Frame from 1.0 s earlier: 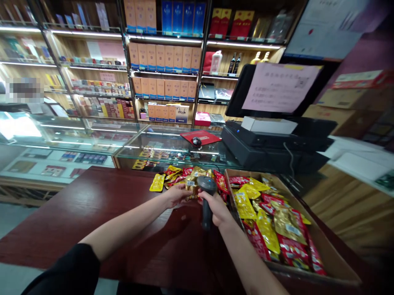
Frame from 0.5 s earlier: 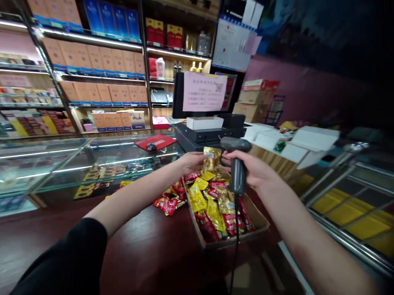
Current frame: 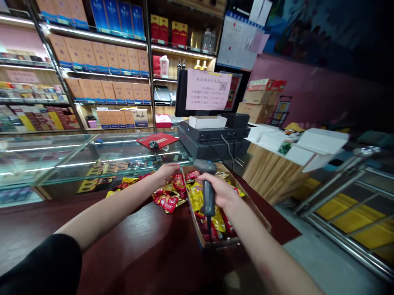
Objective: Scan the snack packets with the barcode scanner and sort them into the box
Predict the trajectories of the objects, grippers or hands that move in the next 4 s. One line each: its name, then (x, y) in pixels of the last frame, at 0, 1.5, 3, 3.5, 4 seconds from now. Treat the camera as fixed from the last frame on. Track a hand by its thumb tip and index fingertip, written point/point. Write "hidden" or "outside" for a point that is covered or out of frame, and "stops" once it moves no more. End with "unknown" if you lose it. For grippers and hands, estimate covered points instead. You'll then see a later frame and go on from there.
dark gray barcode scanner: (208, 187) (165, 220) (159, 198) (197, 187) (242, 179)
red snack packet: (167, 199) (143, 209) (147, 183) (181, 179) (228, 183)
left hand: (183, 167)/(181, 166) (145, 210)/(147, 204) (149, 184)/(152, 179) (168, 169)/(181, 172) (203, 156)/(207, 161)
right hand: (198, 177)/(198, 175) (155, 216)/(157, 213) (150, 196)/(150, 195) (190, 177)/(191, 173) (232, 168)/(233, 166)

